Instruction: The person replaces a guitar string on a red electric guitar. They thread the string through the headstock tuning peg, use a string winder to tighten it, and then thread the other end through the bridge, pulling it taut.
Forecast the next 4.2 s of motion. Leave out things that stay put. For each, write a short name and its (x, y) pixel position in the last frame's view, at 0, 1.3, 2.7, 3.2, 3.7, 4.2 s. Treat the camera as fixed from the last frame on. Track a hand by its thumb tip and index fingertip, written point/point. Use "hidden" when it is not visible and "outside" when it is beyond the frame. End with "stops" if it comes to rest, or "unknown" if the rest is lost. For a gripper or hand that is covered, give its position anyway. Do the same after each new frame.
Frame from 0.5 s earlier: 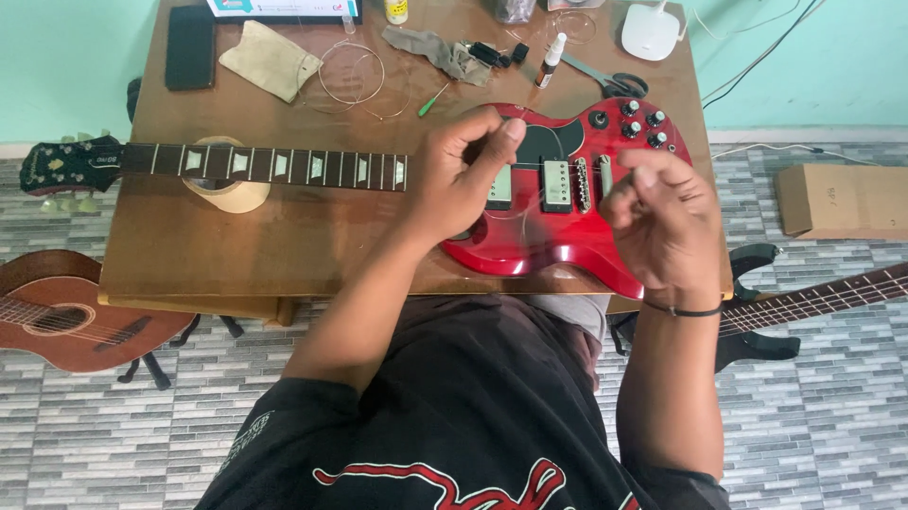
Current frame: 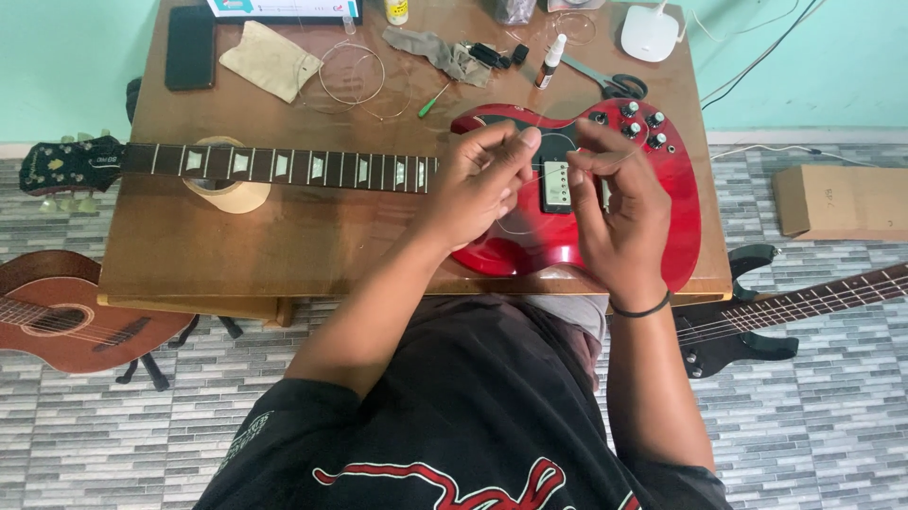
thin metal guitar string: (553, 159) (516, 151) (527, 161) (529, 160) (525, 153) (519, 163)
left hand: (531, 135)/(528, 173) (458, 95)/(464, 133) (453, 95)/(461, 126) (438, 85)/(438, 123) (433, 91)/(439, 120) (447, 106)/(456, 145)
right hand: (580, 167)/(572, 155) (636, 207)/(634, 217) (578, 227)/(581, 225) (700, 206)/(684, 237) (657, 188)/(658, 211) (593, 201)/(604, 207)

